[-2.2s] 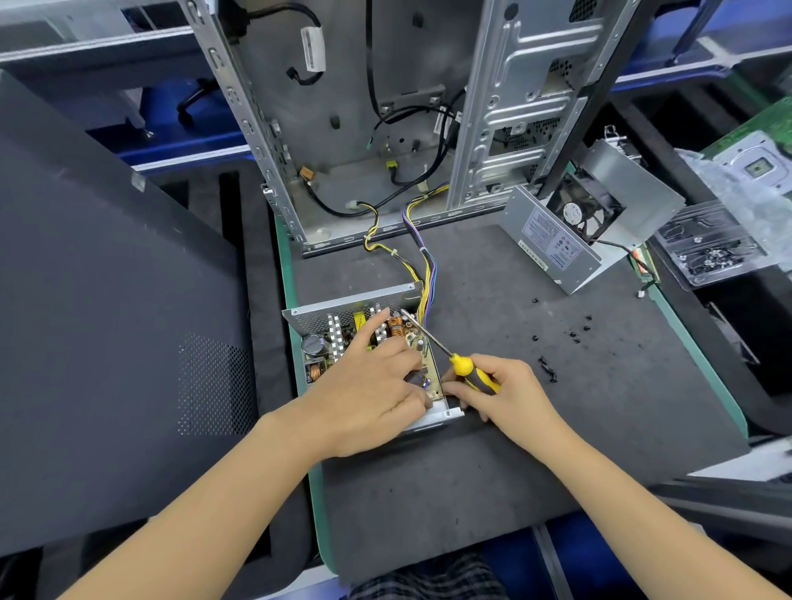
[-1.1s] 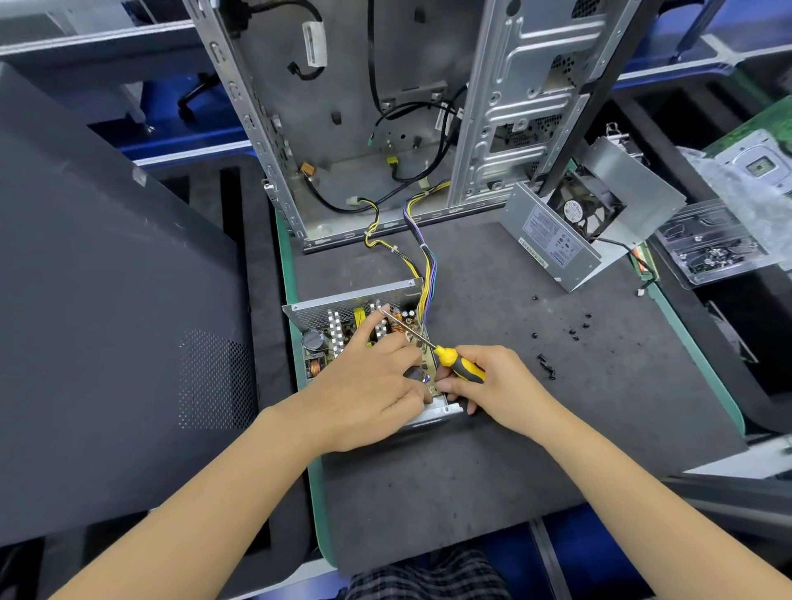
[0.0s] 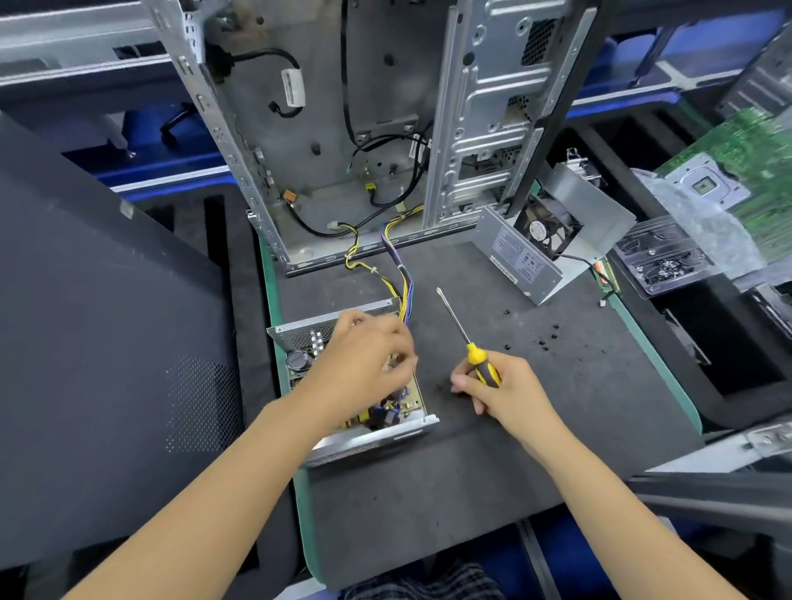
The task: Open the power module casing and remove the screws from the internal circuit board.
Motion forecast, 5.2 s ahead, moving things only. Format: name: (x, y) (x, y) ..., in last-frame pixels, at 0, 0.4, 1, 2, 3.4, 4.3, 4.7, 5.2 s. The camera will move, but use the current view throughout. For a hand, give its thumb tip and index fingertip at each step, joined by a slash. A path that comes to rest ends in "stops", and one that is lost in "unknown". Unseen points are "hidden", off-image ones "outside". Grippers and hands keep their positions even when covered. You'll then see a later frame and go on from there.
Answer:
yellow and black screwdriver: (474, 353) (506, 335) (493, 332) (496, 322) (500, 343) (470, 386) stops
small black screw: hidden hidden hidden (404, 280) (424, 348) (427, 397) (426, 397) (419, 397)
left hand: (414, 358)/(410, 370) (456, 403)/(439, 375) (456, 370)/(444, 378) (402, 275)/(434, 282) (400, 348)/(407, 311) (403, 374)/(413, 365) (404, 375)/(414, 367) (408, 378)/(416, 386)
right hand: (458, 376)/(459, 383) (488, 345)/(498, 365) (482, 337)/(496, 353) (486, 338)/(478, 316) (515, 346)/(513, 335) (476, 380)/(479, 383) stops

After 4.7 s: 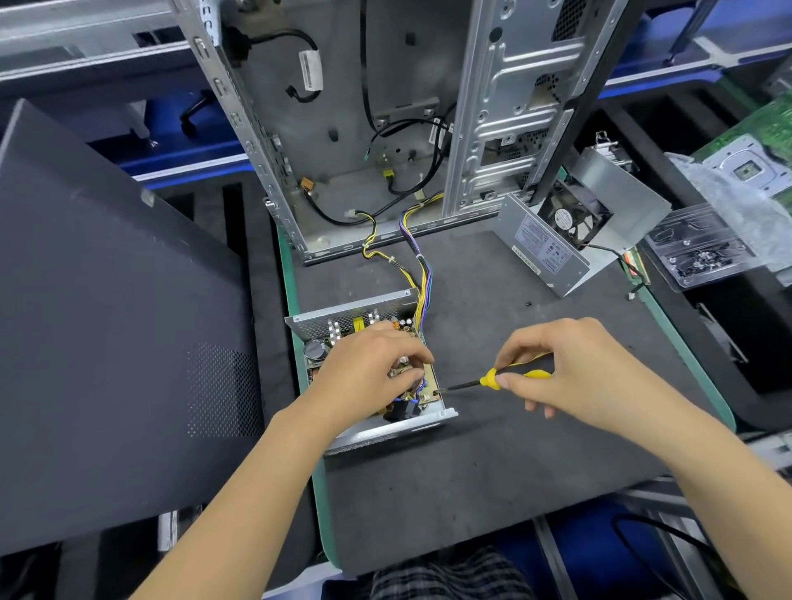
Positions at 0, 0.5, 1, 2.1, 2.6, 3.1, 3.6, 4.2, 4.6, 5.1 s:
yellow and black screwdriver: (491, 380) (489, 379) (487, 377) (476, 364) (481, 356) (475, 360) (458, 357) (451, 364) (453, 350) (445, 353)
left hand: (422, 366)/(433, 359) (426, 369)/(435, 378) (427, 366)/(433, 370) (428, 355)/(440, 354) (427, 368)/(434, 366) (430, 368)/(438, 368) (432, 358)/(431, 365) (457, 378)/(445, 378) (462, 383)/(456, 370) (462, 366)/(463, 352)
right hand: (497, 376)/(500, 378) (494, 376)/(499, 380) (493, 375)/(495, 378) (474, 350)/(481, 359) (479, 335)/(492, 354) (476, 351)/(476, 355) (460, 349)/(452, 335) (454, 341)/(456, 320) (418, 345)/(477, 341) (444, 345)/(444, 319)

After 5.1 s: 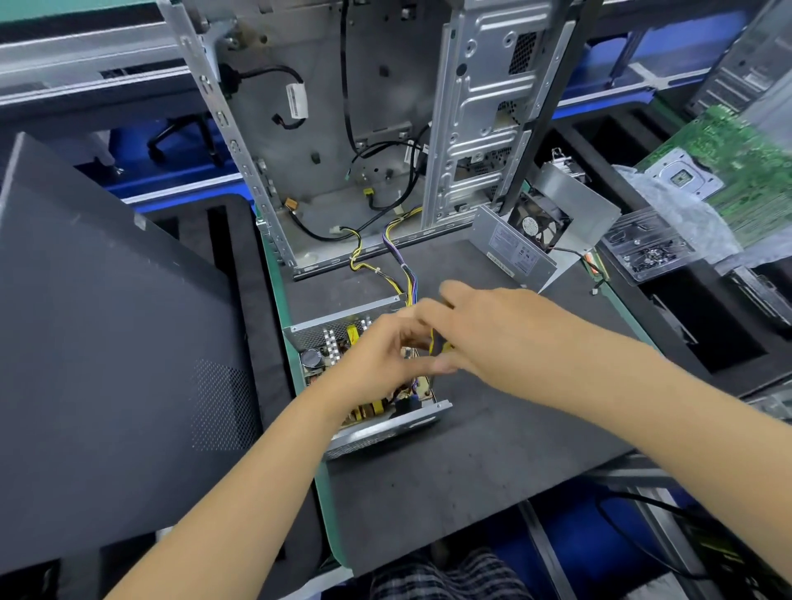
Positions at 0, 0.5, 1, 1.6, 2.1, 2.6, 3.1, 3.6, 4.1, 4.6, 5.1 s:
yellow and black screwdriver: (437, 348) (444, 350) (437, 350) (441, 357) (441, 353) (441, 349) (523, 331) (593, 328) (509, 274) (453, 284) (445, 302)
small black screw: hidden hidden hidden hidden hidden hidden hidden hidden (421, 272) (369, 288) (363, 305)
left hand: (452, 360)/(452, 348) (452, 359)/(460, 349) (447, 363)/(450, 343) (456, 372)/(457, 342) (454, 365)/(454, 352) (447, 362)/(456, 352) (497, 342)/(507, 311) (506, 304)/(504, 299) (410, 280)/(419, 267) (366, 293)/(374, 280) (360, 308)/(361, 301)
right hand: (435, 340)/(434, 317) (469, 335)/(431, 312) (465, 342)/(433, 316) (433, 324)/(454, 324) (409, 341)/(460, 330) (445, 339)/(440, 318) (515, 319)/(543, 314) (602, 323)/(614, 317) (517, 283)/(504, 282) (463, 294)/(446, 289) (451, 289)/(451, 327)

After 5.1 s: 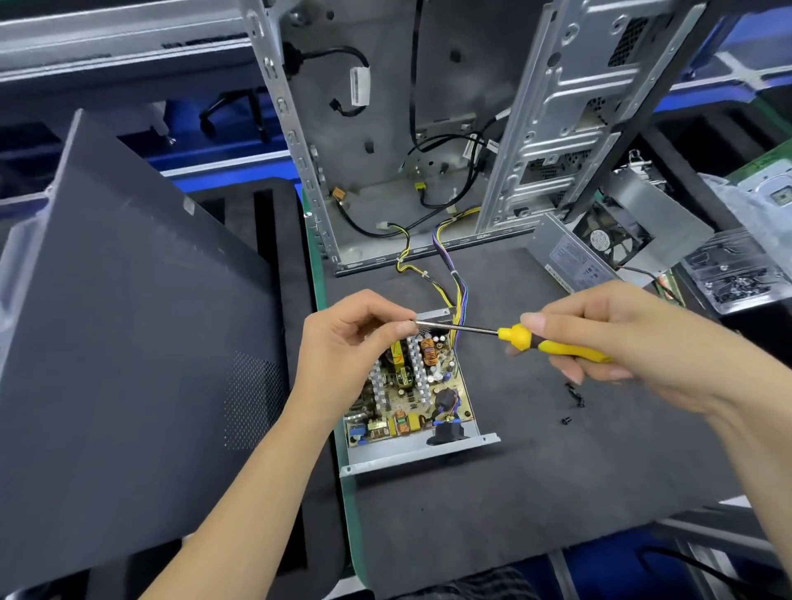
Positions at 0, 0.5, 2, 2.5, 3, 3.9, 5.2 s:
yellow and black screwdriver: (514, 335) (525, 325) (537, 379) (543, 369) (553, 363) (532, 348) (502, 377)
black power socket with blue terminals: (448, 432) (448, 432) (482, 421) (479, 421) (490, 408) stops
small black screw: (415, 322) (419, 314) (446, 402) (452, 389) (461, 377) (446, 377) hidden
left hand: (411, 324)/(413, 318) (406, 351)/(406, 347) (395, 396)/(450, 423) (424, 380)/(466, 426) (447, 375)/(480, 421) (426, 392)/(473, 438) (431, 400)/(466, 432)
right hand: (525, 323)/(515, 362) (536, 315)/(528, 348) (544, 362)/(537, 384) (550, 352)/(541, 374) (566, 346)/(549, 371) (546, 326)/(527, 350) (476, 408)/(463, 398)

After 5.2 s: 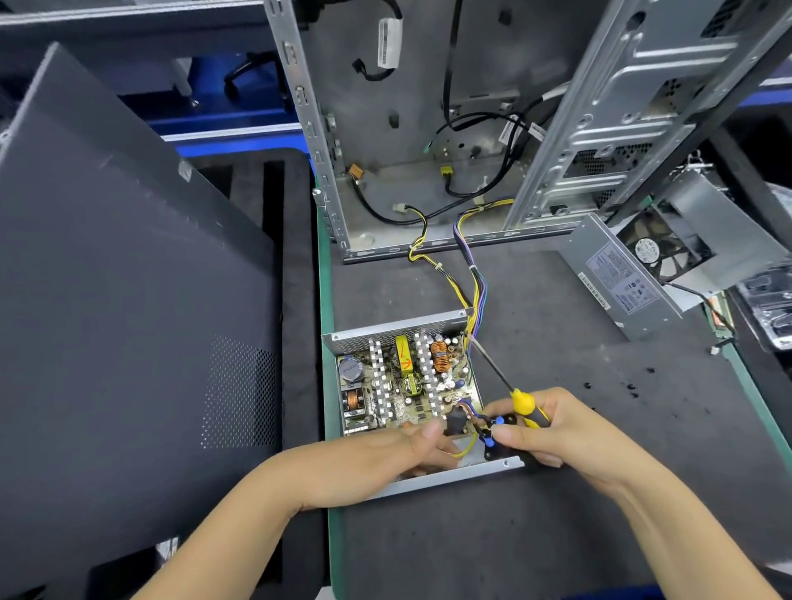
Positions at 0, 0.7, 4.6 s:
yellow and black screwdriver: (520, 400) (514, 408) (524, 425)
left hand: (436, 422)/(472, 457) (421, 435)/(434, 440) unknown
right hand: (485, 432)/(472, 416) (483, 442)/(476, 424) (511, 435)/(554, 443)

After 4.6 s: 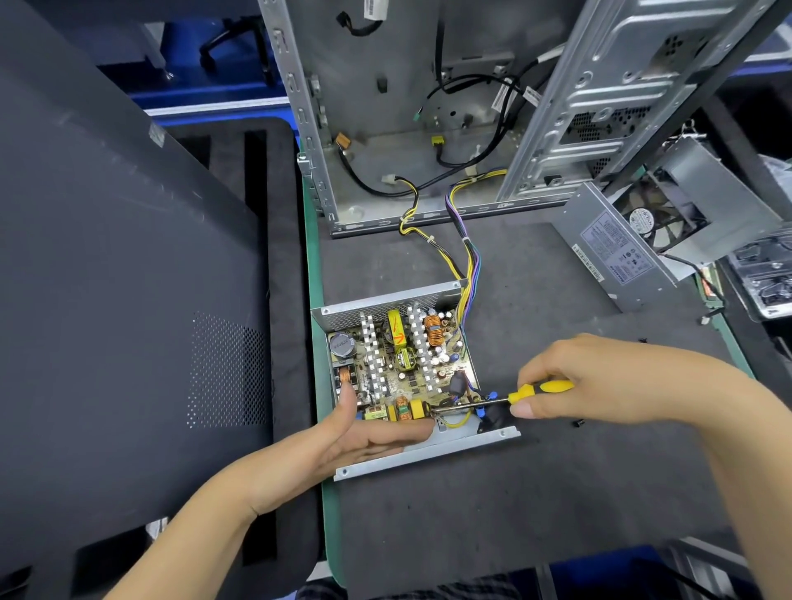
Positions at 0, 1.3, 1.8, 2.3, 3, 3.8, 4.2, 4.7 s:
yellow and black screwdriver: (520, 396) (522, 397) (525, 400) (537, 389) (466, 347) (492, 378) (463, 398) (455, 415)
right hand: (506, 406)/(549, 412) (508, 414)/(537, 418) (510, 415)/(531, 416) (532, 409)/(527, 411) (438, 383)/(447, 378) (469, 392)/(475, 403) (454, 406)/(447, 404) (460, 412)/(450, 416)

